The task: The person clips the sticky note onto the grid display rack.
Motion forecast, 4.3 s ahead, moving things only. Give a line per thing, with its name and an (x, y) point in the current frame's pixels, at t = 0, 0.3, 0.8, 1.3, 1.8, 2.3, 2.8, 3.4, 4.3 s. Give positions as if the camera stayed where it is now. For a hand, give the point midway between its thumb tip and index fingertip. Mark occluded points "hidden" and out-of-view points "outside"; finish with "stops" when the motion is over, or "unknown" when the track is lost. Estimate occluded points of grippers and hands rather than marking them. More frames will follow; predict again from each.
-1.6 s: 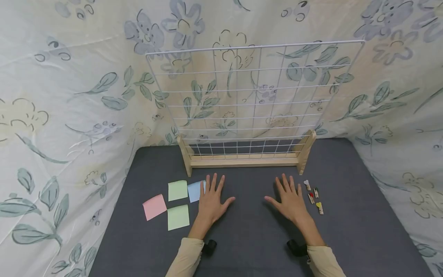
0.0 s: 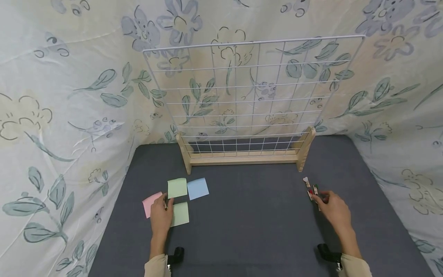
green sticky note: (180, 214) (180, 214) (179, 214) (180, 213) (186, 208) (193, 196) (198, 185) (200, 171) (197, 151)
yellow heart clothespin: hidden hidden (320, 205) (322, 204) (323, 193) (306, 180) (289, 169) (272, 158) (258, 137)
left hand: (169, 198) (166, 207) (169, 209) (170, 209) (176, 202) (184, 191) (188, 178) (192, 163) (188, 142)
right hand: (321, 197) (322, 203) (322, 205) (325, 202) (324, 192) (309, 178) (292, 167) (274, 155) (258, 135)

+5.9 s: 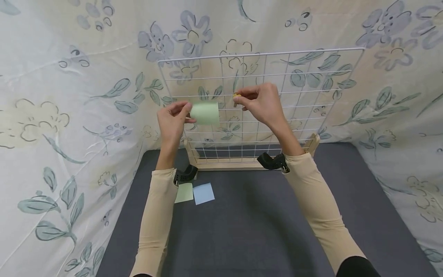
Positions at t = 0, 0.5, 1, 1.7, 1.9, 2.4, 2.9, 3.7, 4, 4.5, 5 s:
green sticky note: (205, 114) (195, 94) (193, 79) (193, 77) stops
yellow heart clothespin: (236, 100) (224, 79) (200, 54) (190, 51) (191, 55) stops
left hand: (192, 103) (181, 83) (178, 67) (177, 64) (177, 62) (177, 62) (175, 67) (183, 97) (186, 113) (188, 135) (189, 153)
right hand: (236, 96) (223, 75) (199, 48) (187, 48) (187, 50) (188, 49) (203, 47) (235, 84) (249, 103) (266, 124) (285, 140)

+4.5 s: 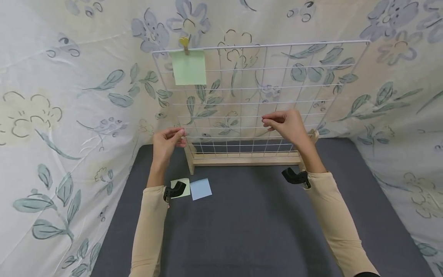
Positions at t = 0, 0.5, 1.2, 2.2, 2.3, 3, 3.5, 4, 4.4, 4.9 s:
blue sticky note: (201, 189) (201, 189) (201, 189) (201, 189) (201, 189) (203, 187) (204, 184) (208, 177) (211, 171) (215, 164)
dark green heart clothespin: hidden hidden (317, 192) (317, 192) (316, 191) (318, 192) (314, 180) (301, 168) (290, 162) (281, 152)
left hand: (185, 130) (185, 148) (188, 172) (190, 184) (191, 185) (193, 184) (196, 178) (200, 169) (203, 163) (207, 154)
right hand: (266, 119) (285, 136) (309, 171) (320, 190) (319, 191) (321, 190) (316, 178) (303, 168) (291, 161) (281, 151)

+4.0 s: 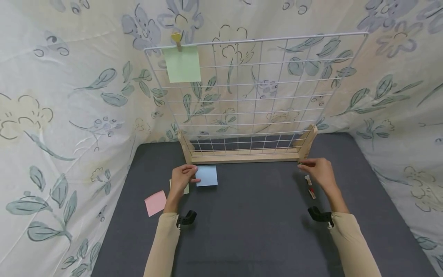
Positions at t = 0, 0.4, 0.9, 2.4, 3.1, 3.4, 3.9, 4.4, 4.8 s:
blue sticky note: (206, 175) (210, 170) (213, 162) (219, 131) (227, 106) (228, 89) (227, 69) (227, 62) (228, 62)
dark green heart clothespin: (300, 164) (288, 158) (279, 148) (262, 113) (257, 84) (253, 61) (233, 38) (229, 35) (229, 37)
left hand: (198, 168) (201, 161) (204, 153) (209, 120) (212, 94) (213, 76) (213, 54) (213, 46) (212, 45)
right hand: (302, 164) (290, 157) (280, 147) (263, 111) (258, 79) (254, 54) (233, 30) (229, 26) (229, 27)

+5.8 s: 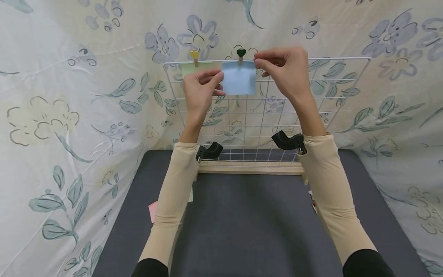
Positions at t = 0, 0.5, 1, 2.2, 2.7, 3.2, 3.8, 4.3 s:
pink sticky note: (153, 211) (153, 211) (153, 211) (153, 211) (153, 211) (153, 211) (153, 211) (171, 201)
left hand: (224, 71) (226, 91) (216, 113) (193, 162) (182, 178) (167, 194) (152, 204) (153, 205)
right hand: (256, 57) (260, 86) (275, 112) (307, 162) (314, 184) (320, 203) (316, 205) (313, 206)

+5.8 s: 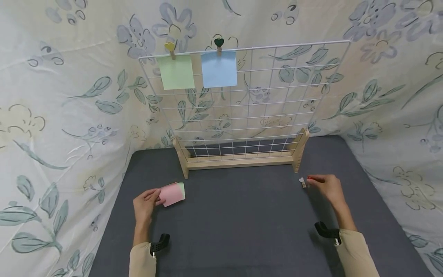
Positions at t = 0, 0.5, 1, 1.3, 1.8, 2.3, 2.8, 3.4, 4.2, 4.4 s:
pink sticky note: (171, 195) (190, 188) (204, 181) (214, 176) (227, 168) (234, 156) (245, 139) (257, 117) (269, 98) (269, 93)
red heart clothespin: (309, 183) (301, 172) (295, 166) (287, 160) (280, 148) (276, 136) (279, 120) (280, 94) (286, 72) (287, 64)
left hand: (160, 191) (179, 182) (195, 175) (206, 169) (218, 160) (226, 148) (235, 129) (245, 106) (257, 85) (256, 80)
right hand: (311, 179) (302, 170) (295, 163) (288, 157) (281, 145) (277, 134) (280, 117) (283, 89) (288, 64) (288, 58)

